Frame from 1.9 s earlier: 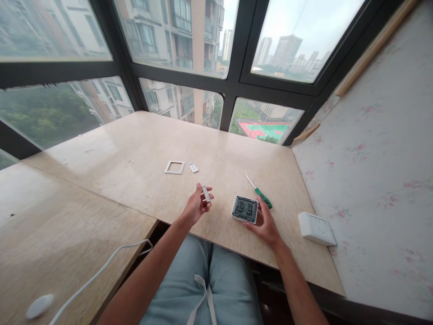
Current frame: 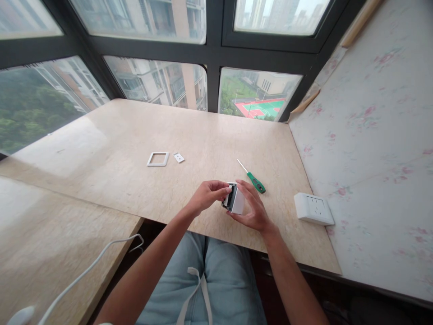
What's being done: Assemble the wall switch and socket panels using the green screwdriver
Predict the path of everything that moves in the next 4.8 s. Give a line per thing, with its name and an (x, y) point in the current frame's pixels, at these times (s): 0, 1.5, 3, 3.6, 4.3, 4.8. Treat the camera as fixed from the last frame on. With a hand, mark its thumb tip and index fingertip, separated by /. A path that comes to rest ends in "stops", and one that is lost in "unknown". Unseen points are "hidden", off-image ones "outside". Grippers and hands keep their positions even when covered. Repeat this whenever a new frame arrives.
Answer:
left hand: (232, 190)/(233, 189) (229, 193)/(232, 200) (224, 207)/(215, 182) (214, 212)/(209, 188) (213, 212)/(210, 193) (204, 208)/(210, 193)
right hand: (229, 211)/(238, 184) (229, 213)/(239, 184) (228, 214)/(237, 185) (197, 173)/(199, 162) (177, 160)/(180, 158) (181, 163)/(183, 166)

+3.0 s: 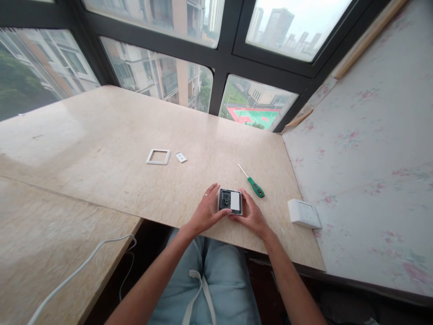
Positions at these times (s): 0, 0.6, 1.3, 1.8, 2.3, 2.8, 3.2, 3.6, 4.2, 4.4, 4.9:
white switch rocker cover: (181, 157) (181, 157) (179, 157) (189, 162) (220, 190) (221, 194) (231, 196) (240, 196) (241, 198) stops
left hand: (229, 210)/(221, 185) (217, 214)/(213, 190) (216, 214)/(214, 195) (208, 210)/(214, 196) (204, 190)/(209, 181) (220, 193)/(221, 182) (223, 194)/(223, 178) (222, 216)/(224, 186) (223, 213)/(230, 187) (227, 214)/(234, 188) (231, 214)/(241, 189)
right hand: (231, 216)/(240, 189) (204, 175)/(205, 164) (180, 159)/(182, 158) (192, 164)/(190, 166) (225, 193)/(221, 190) (225, 198)/(222, 190) (231, 200)/(232, 194) (239, 200)/(239, 196) (242, 205)/(243, 194) stops

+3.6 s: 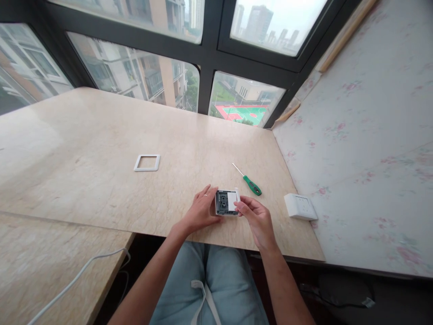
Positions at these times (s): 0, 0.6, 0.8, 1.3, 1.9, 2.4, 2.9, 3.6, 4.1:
white switch rocker cover: (237, 198) (240, 199) (238, 200) (240, 202) (237, 201) (230, 199) (219, 202) stops
left hand: (221, 219)/(220, 188) (221, 217)/(226, 189) (225, 218)/(231, 190) (230, 217)/(238, 191) (230, 213)/(233, 187) (225, 213)/(223, 187) (220, 216)/(215, 191) (217, 216)/(214, 189) (213, 215)/(220, 198)
right hand: (237, 202)/(237, 197) (241, 207)/(241, 195) (239, 209)/(239, 197) (240, 210)/(241, 198) (238, 210)/(235, 199) (227, 209)/(225, 197) (218, 216)/(216, 202) (224, 224)/(224, 203) (225, 215)/(226, 197)

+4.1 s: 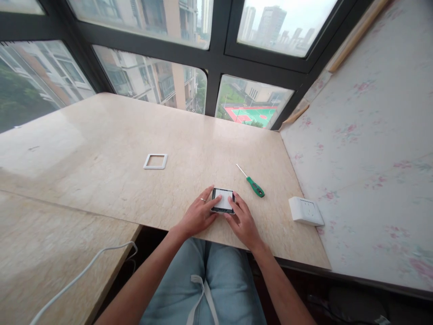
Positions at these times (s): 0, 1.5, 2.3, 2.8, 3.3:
white square faceplate frame: (156, 162) (156, 162) (156, 165) (162, 158) (229, 189)
left hand: (214, 214)/(222, 198) (147, 155)/(138, 147) (155, 175)/(157, 157) (166, 168)/(159, 152) (229, 204)/(227, 176)
right hand: (226, 215)/(227, 196) (226, 214)/(235, 195) (226, 215)/(234, 196) (224, 214)/(234, 195) (228, 213)/(239, 193)

